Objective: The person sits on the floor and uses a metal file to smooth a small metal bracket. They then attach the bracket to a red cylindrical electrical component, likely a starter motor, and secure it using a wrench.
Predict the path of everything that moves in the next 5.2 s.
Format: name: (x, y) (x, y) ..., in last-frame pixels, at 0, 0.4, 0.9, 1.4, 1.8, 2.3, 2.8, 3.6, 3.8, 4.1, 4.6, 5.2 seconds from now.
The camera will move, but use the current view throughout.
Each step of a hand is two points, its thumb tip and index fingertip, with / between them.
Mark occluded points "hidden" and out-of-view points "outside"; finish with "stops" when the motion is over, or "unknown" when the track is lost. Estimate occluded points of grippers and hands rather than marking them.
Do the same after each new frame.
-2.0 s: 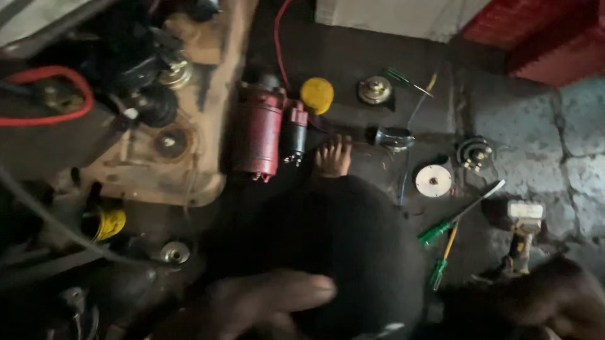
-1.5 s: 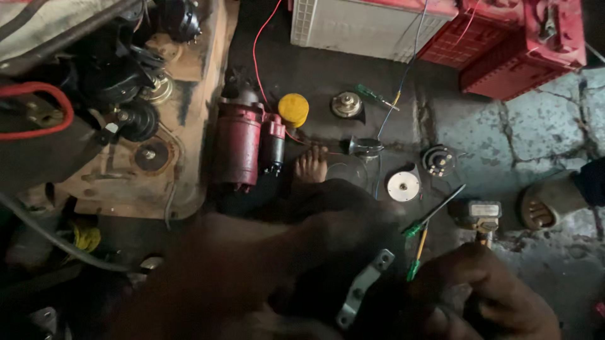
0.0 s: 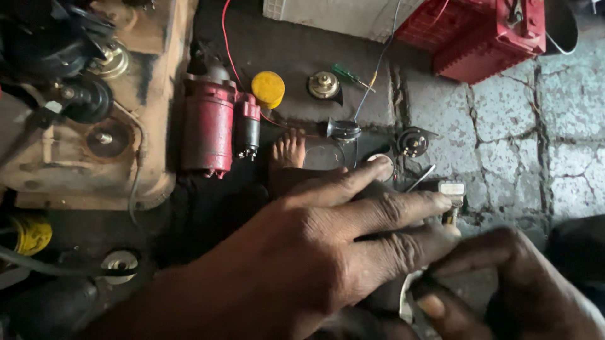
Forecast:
small bent metal bracket: (408, 288) (410, 293) (418, 287) (420, 286) (425, 290) (408, 283) (390, 279) stops
dark piece of sandpaper: (423, 286) (420, 297) (430, 288) (436, 282) (477, 286) (428, 285) (461, 271) (426, 247) (424, 263) (447, 262) outside outside
left hand: (407, 288)/(445, 236) (432, 329)/(450, 236) (421, 308)/(436, 245) (417, 327)/(451, 245) (416, 335)/(457, 247) outside/(455, 230) (390, 289)/(402, 261) (432, 327)/(453, 227) (387, 334)/(420, 238) outside/(436, 244) outside outside
right hand: (436, 294)/(452, 280) (432, 297)/(450, 280) (439, 279)/(457, 267) (441, 277)/(457, 265) (471, 292)/(484, 276) (440, 288)/(487, 218) (450, 267)/(496, 224) (450, 262)/(432, 216) (422, 283)/(419, 257) (474, 292)/(459, 253) outside/(481, 328) (393, 339)/(393, 317)

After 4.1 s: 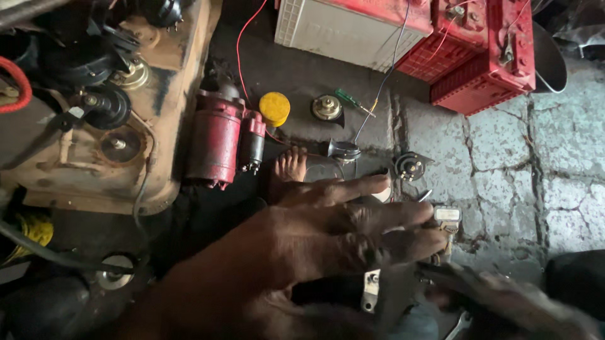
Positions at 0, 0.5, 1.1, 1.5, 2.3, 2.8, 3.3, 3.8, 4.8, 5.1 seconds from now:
small bent metal bracket: (372, 281) (372, 281) (372, 281) (372, 281) (372, 281) (413, 287) (419, 284) (421, 289) (425, 293) (425, 296)
dark piece of sandpaper: (437, 274) outside outside outside (421, 272) (422, 273) (433, 290) (433, 290) (435, 294) (435, 289)
left hand: (365, 338)/(422, 244) outside outside outside outside/(409, 233) outside/(437, 262) outside/(447, 270) outside/(445, 277) outside/(451, 274) outside/(453, 277)
right hand: (461, 304)/(448, 266) outside/(467, 339) outside/(383, 330) outside/(409, 327) (444, 285)/(446, 255) (436, 290)/(444, 263) (440, 289)/(447, 264) (446, 302)/(444, 271) (462, 306)/(465, 282) (464, 309)/(466, 287)

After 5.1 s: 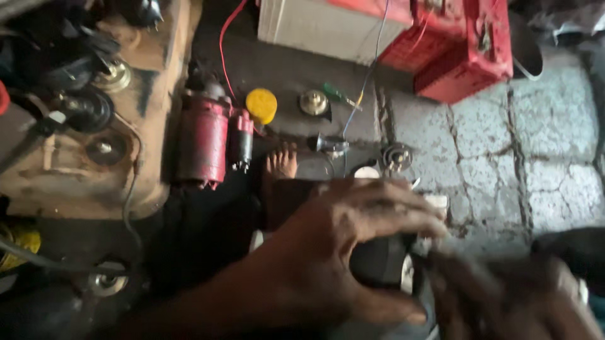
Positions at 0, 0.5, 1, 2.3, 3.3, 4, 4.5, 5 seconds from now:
small bent metal bracket: (409, 263) (414, 264) (418, 262) (420, 256) (419, 262) (416, 274) (419, 282) (418, 285)
dark piece of sandpaper: (423, 264) (428, 257) (437, 281) (421, 283) (409, 270) (419, 270) (421, 262) (423, 263)
left hand: (419, 328)/(434, 245) (422, 331)/(441, 241) (420, 330)/(441, 245) (413, 325)/(439, 242) (415, 329)/(444, 251) outside/(447, 251) (423, 337)/(446, 247) outside/(447, 249)
right hand: (450, 281)/(451, 259) (462, 280)/(468, 259) (441, 281)/(450, 256) (440, 301)/(435, 270) (444, 293)/(445, 270) (453, 292)/(462, 269) (441, 281)/(448, 254) (437, 281)/(450, 270)

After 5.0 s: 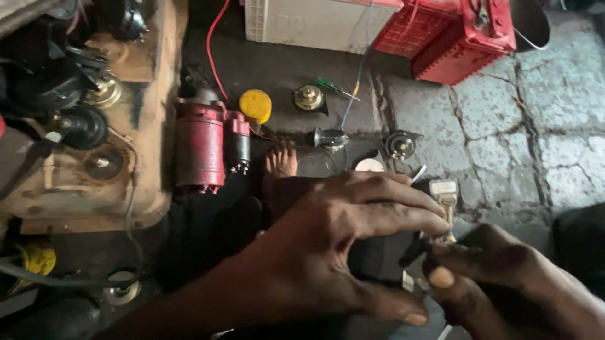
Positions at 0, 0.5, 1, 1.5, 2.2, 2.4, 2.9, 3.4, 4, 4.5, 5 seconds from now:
small bent metal bracket: (409, 274) (409, 278) (413, 267) (414, 267) (412, 274) (411, 273) (412, 274) (421, 257) (375, 236) (344, 127) (323, 152)
dark piece of sandpaper: (416, 251) (409, 252) (421, 251) (422, 251) (417, 254) (412, 259) (405, 255) (435, 267) (482, 272) (410, 203) (374, 190)
left hand: (413, 335)/(436, 236) (421, 337)/(438, 238) (422, 336)/(438, 244) (414, 334)/(439, 243) (422, 336)/(441, 241) outside/(440, 244) (426, 339)/(447, 238) (424, 339)/(443, 243) (400, 301)/(427, 212) (358, 141)/(369, 112) (334, 152)/(339, 129)
right hand: (431, 269)/(443, 256) (429, 266)/(436, 249) (441, 263)/(448, 245) (444, 275)/(452, 255) (433, 269)/(444, 252) (431, 268)/(439, 252) (426, 268)/(439, 247) (426, 273)/(438, 252) (500, 272)/(500, 264) (420, 199)/(416, 195) (387, 187)/(377, 182)

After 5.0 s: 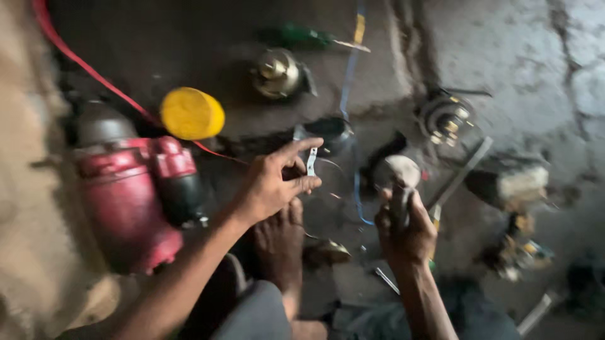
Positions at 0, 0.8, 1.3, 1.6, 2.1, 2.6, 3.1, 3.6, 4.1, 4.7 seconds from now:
small bent metal bracket: (311, 164) (197, 183) (202, 184) (202, 184) (202, 182) (196, 181) (202, 181) (209, 181) (206, 184) (202, 189)
dark piece of sandpaper: (401, 201) (231, 187) (209, 183) (200, 185) (208, 184) (254, 182) (197, 200) (177, 194) (177, 196) (182, 200)
left hand: (324, 180)/(326, 135) (194, 203)/(188, 166) (196, 205)/(187, 164) (194, 206)/(185, 164) (193, 203)/(186, 164) (186, 193)/(178, 156) (193, 207)/(192, 192) (168, 190)/(157, 171) (172, 189)/(158, 163) (186, 210)/(181, 173)
right hand: (422, 198)/(406, 185) (237, 191)/(235, 175) (216, 183)/(218, 179) (208, 183)/(209, 177) (214, 183)/(219, 179) (255, 173)/(250, 169) (208, 198)/(203, 207) (229, 183)/(230, 176) (218, 183)/(215, 169) (211, 196)/(212, 191)

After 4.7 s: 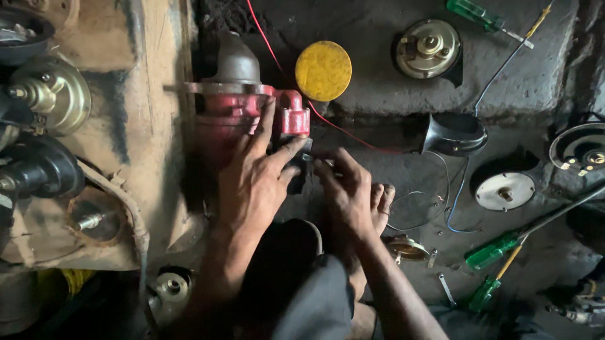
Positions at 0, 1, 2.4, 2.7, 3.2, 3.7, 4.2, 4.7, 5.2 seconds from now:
small bent metal bracket: (308, 158) (305, 158) (308, 157) (306, 151) (302, 164) (303, 153) (303, 174) (305, 152) (303, 170)
left hand: (296, 176)/(306, 139) (296, 173)/(293, 130) (290, 172)/(299, 137) (292, 171)/(301, 137) (295, 175)/(298, 140) (294, 170)/(299, 135) (295, 177)/(300, 142) (282, 171)/(303, 137) (288, 179)/(301, 144)
right hand: (315, 167)/(315, 162) (311, 159)/(325, 154) (308, 161)/(321, 163) (307, 158)/(327, 165) (304, 147)/(330, 159) (301, 152)/(322, 158) (301, 155)/(327, 163) (305, 154)/(319, 153) (304, 159)/(325, 167)

